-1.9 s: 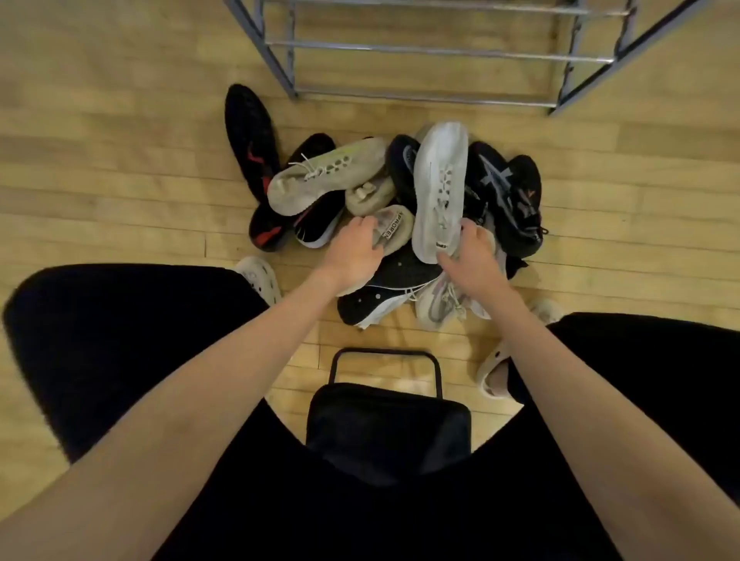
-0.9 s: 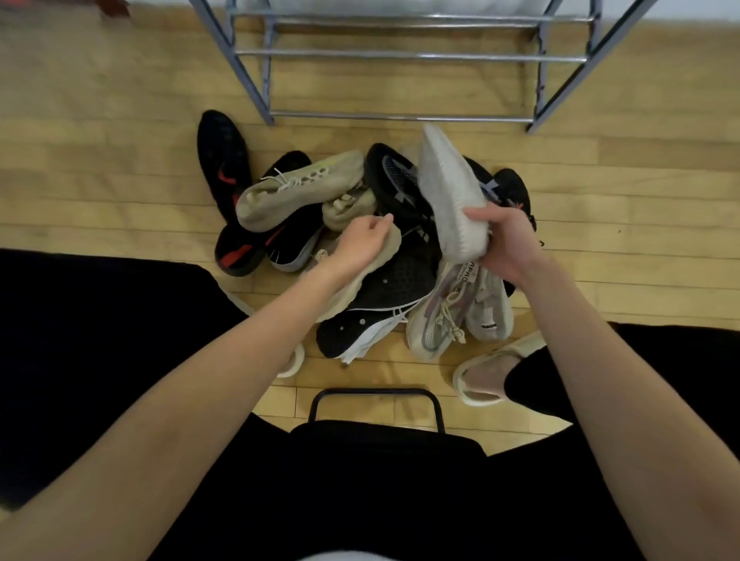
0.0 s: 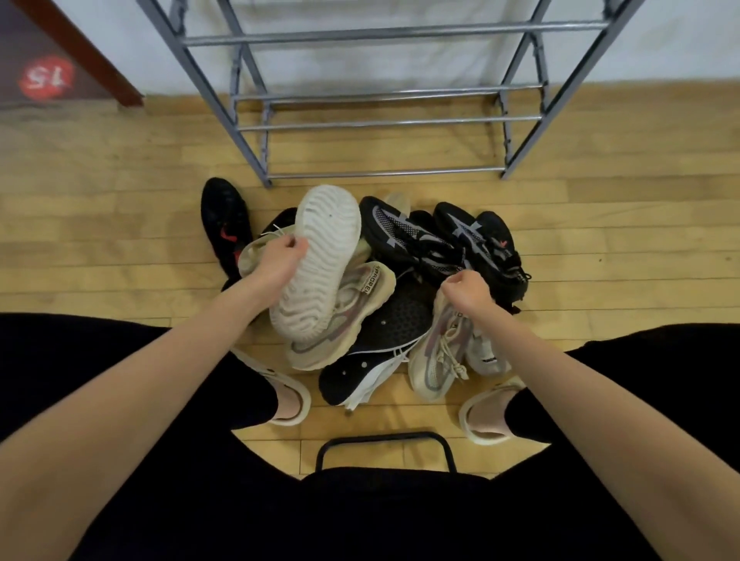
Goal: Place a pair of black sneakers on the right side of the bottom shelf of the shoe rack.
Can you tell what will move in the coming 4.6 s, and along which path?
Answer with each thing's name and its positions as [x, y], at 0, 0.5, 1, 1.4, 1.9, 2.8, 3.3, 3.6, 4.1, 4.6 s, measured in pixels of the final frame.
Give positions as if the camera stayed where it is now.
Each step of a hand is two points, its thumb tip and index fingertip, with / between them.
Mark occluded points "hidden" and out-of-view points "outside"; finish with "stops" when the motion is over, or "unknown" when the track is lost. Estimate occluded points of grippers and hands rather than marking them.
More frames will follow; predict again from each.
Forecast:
white knit sneaker: [317, 261] [313, 259] [332, 262] [353, 265] [356, 272] [354, 297] stops
black sneaker with gray stripes: [407, 241] [397, 221] [468, 196] [464, 166] [476, 201] [463, 205] [429, 183] [423, 181] [418, 226] [352, 229]
black sneaker with gray stripes: [479, 249] [479, 249] [479, 249] [479, 249] [479, 249] [475, 239] [488, 231] [486, 233] [500, 210] [473, 206]
left hand: [304, 236]/[315, 243] [300, 237]/[304, 237] [322, 236]/[328, 236] [349, 236]/[351, 241] [347, 259]/[328, 247] [413, 277]/[407, 263] [396, 254]/[381, 238] [386, 249]/[374, 225] [382, 269]/[376, 239] [370, 240]/[352, 223]
right hand: [450, 291]/[449, 294] [406, 276]/[415, 219] [462, 239]/[475, 224] [448, 239]/[488, 193] [436, 253]/[436, 259] [467, 270]/[491, 235] [489, 232]/[477, 241] [500, 245]/[467, 240] [512, 227]/[476, 223] [483, 220]/[447, 212]

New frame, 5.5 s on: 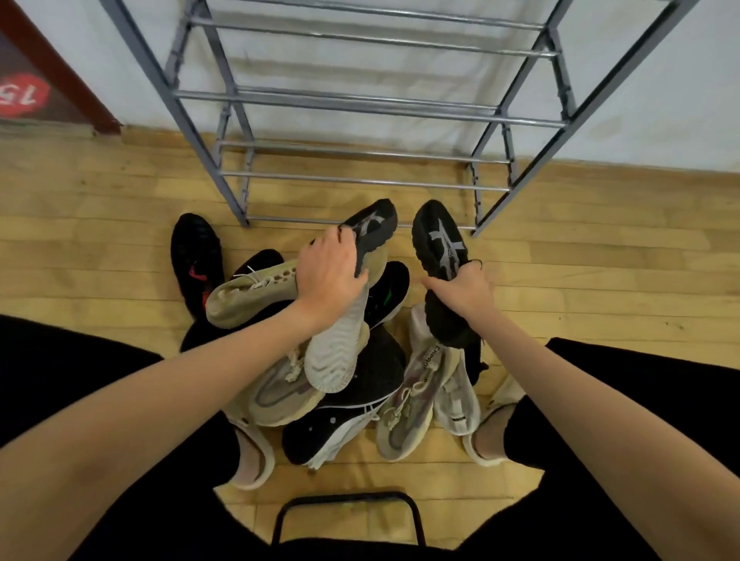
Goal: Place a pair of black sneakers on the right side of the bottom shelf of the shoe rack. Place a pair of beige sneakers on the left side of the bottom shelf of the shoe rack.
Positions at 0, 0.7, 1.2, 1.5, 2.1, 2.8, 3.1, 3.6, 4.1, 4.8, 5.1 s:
white knit sneaker: [338, 335] [338, 335] [338, 335] [338, 335] [338, 335] [338, 335] [338, 335] [340, 318] [354, 304] [410, 342] [410, 342]
black sneaker with gray stripes: [362, 235] [394, 192] [400, 208] [404, 210] [421, 188] [426, 180] [422, 191] stops
black sneaker with gray stripes: [445, 268] [445, 215] [442, 217] [442, 219] [464, 197] [456, 184] [457, 191] stops
beige chunky sneaker: [291, 384] [291, 384] [291, 384] [291, 384] [291, 384] [291, 384] [291, 384] [291, 384] [291, 384] [291, 384] [317, 361]
beige chunky sneaker: [416, 396] [416, 396] [416, 396] [416, 396] [416, 396] [416, 396] [416, 396] [410, 400] [425, 396] [443, 321] [410, 317]
left hand: [366, 261]/[347, 241] [393, 232]/[385, 219] [377, 230]/[353, 213] [387, 237]/[366, 230] [399, 228]/[394, 225] [421, 214]/[413, 214] [414, 236]/[416, 234] [341, 295]/[327, 280] [382, 344]/[326, 327] [369, 348]/[323, 325] [315, 420]/[268, 359]
right hand: [409, 277]/[457, 278] [431, 231]/[456, 219] [424, 258]/[455, 256] [421, 260]/[446, 257] [468, 226]/[473, 222] [446, 219]/[471, 207] [455, 253]/[465, 237] [417, 385]/[413, 330] [452, 403]/[449, 345] [457, 321]/[471, 360] [424, 322]/[434, 349]

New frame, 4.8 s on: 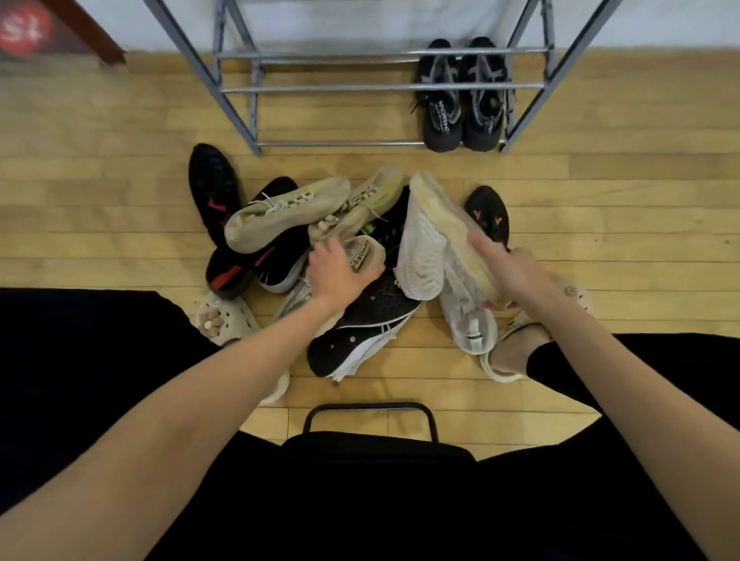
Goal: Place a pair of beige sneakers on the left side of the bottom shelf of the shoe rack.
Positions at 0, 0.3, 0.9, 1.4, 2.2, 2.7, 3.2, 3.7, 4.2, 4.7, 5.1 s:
beige chunky sneaker: [345, 272] [332, 283] [331, 221] [335, 224] [343, 240] [392, 259] [335, 273] [349, 265] [358, 276] [318, 188] [319, 104]
beige chunky sneaker: [459, 237] [423, 236] [431, 212] [461, 197] [462, 208] [454, 209] [443, 226] [436, 255] [437, 269] [439, 189] [401, 105]
left hand: [383, 267]/[337, 247] [333, 337]/[287, 282] [334, 223]/[320, 211] [304, 134]/[300, 155] [317, 135]/[322, 152] [374, 185]/[365, 201] [353, 204]/[339, 210] [378, 295]/[309, 269] [367, 273]/[344, 275] [327, 185]/[324, 188] [337, 143]/[341, 137]
right hand: [470, 230]/[484, 272] [435, 234]/[448, 265] [454, 214]/[438, 230] [495, 213]/[467, 220] [497, 229]/[493, 242] [474, 246]/[486, 218] [445, 258]/[470, 240] [420, 273]/[473, 260] [418, 241]/[423, 259] [429, 184]/[441, 183] [408, 120]/[428, 108]

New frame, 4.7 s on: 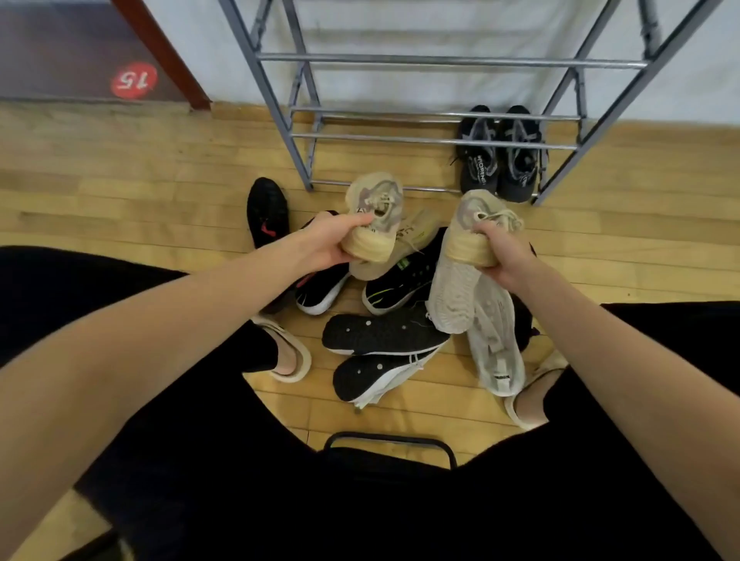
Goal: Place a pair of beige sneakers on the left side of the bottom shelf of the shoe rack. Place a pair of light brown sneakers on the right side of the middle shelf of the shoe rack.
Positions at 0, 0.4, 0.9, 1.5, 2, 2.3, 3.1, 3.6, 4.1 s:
beige chunky sneaker: [373, 216] [381, 164] [392, 143] [367, 138] [350, 144] stops
beige chunky sneaker: [478, 228] [447, 159] [431, 138] [406, 138] [386, 146] stops
light brown knit sneaker: [337, 239] [337, 239] [337, 239] [337, 239] [337, 239] [337, 239] [340, 240] [310, 225] [334, 215]
light brown knit sneaker: [405, 241] [405, 241] [405, 241] [405, 241] [405, 241] [405, 241] [391, 239] [390, 232] [425, 223]
left hand: [376, 217]/[372, 220] [384, 184]/[388, 180] [384, 165]/[388, 161] [358, 166]/[351, 162] [340, 171]/[331, 167] [331, 166]/[341, 162] [313, 277]/[308, 232] [303, 238]/[301, 236] [324, 242]/[330, 233]
right hand: [468, 223]/[478, 224] [450, 169]/[468, 160] [434, 153]/[449, 143] [414, 156]/[422, 148] [385, 162]/[402, 156] [383, 162]/[398, 156] [344, 271]/[397, 241] [352, 255]/[386, 249] [462, 256]/[445, 237]

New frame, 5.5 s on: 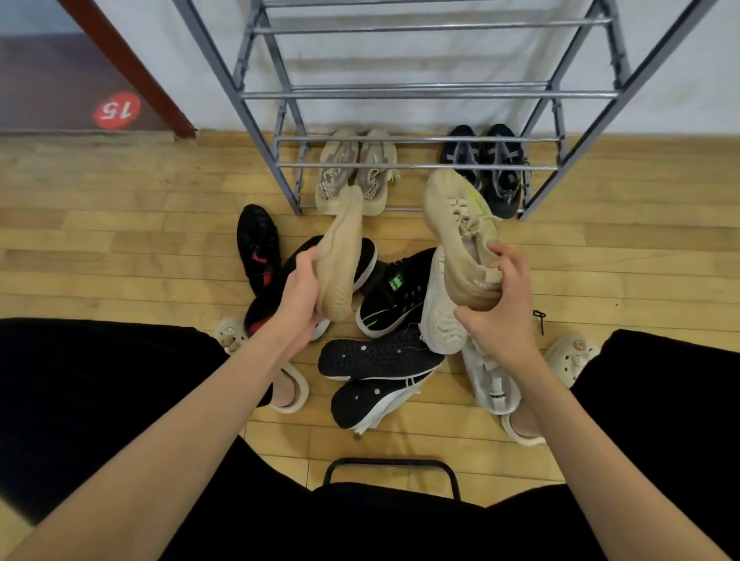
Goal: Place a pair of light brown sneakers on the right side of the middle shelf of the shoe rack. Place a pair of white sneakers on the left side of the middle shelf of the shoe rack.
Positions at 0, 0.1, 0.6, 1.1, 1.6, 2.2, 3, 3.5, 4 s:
white knit sneaker: [441, 307] [441, 307] [441, 307] [441, 307] [441, 307] [441, 307] [447, 299] [433, 277] [391, 272]
white knit sneaker: [488, 370] [488, 370] [488, 370] [488, 370] [488, 370] [488, 370] [483, 347] [478, 344] [490, 293]
light brown knit sneaker: [339, 252] [351, 248] [402, 179] [454, 151] [475, 115] [486, 115] stops
light brown knit sneaker: [465, 239] [471, 237] [515, 168] [538, 118] stops
left hand: [317, 248]/[336, 256] [336, 248]/[352, 252] [425, 182]/[408, 193] [461, 148]/[454, 155] [488, 133]/[481, 140] [499, 156]/[487, 128] [450, 311]/[418, 310] [437, 279]/[423, 271] [385, 283]/[374, 273]
right hand: [458, 307]/[478, 285] [466, 304]/[486, 281] [511, 229]/[534, 189] [527, 170]/[551, 132] [523, 173]/[542, 141] [533, 195]/[554, 147] [459, 370]/[500, 319] [461, 369]/[498, 315] [493, 292]/[480, 290]

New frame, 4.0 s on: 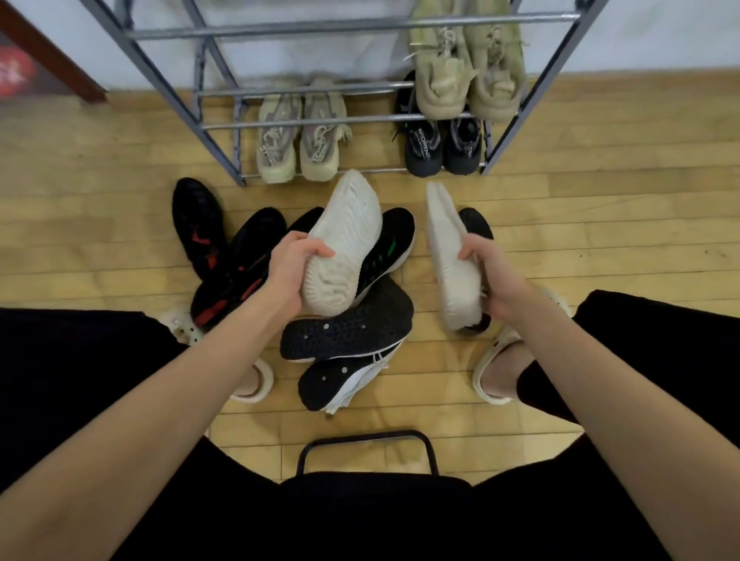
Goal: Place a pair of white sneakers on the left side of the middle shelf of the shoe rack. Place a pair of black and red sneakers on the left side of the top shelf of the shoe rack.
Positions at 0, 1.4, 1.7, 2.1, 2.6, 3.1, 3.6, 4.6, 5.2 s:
white knit sneaker: [343, 243] [276, 231] [268, 243] [241, 168] [208, 78] [204, 41] [203, 53] [180, 101] [180, 101]
white knit sneaker: [453, 257] [422, 231] [410, 228] [386, 166] [302, 83] [272, 57] [259, 53] [228, 95] [228, 95]
black and red sneaker: [239, 266] [239, 266] [239, 266] [239, 266] [239, 266] [239, 266] [239, 266] [235, 266] [262, 260]
left hand: [334, 256]/[321, 247] [234, 222]/[303, 229] [257, 235]/[287, 230] [266, 189]/[250, 162] [242, 99]/[229, 91] [238, 58]/[234, 74] [257, 85]/[250, 87] [227, 293]/[218, 291] [256, 260]/[250, 269]
right hand: [453, 256]/[440, 255] [437, 252]/[415, 227] [406, 233]/[404, 222] [377, 171]/[410, 144] [296, 97]/[329, 74] [272, 62]/[307, 59] [276, 124]/[297, 77] [272, 287]/[272, 256] [255, 255]/[266, 261]

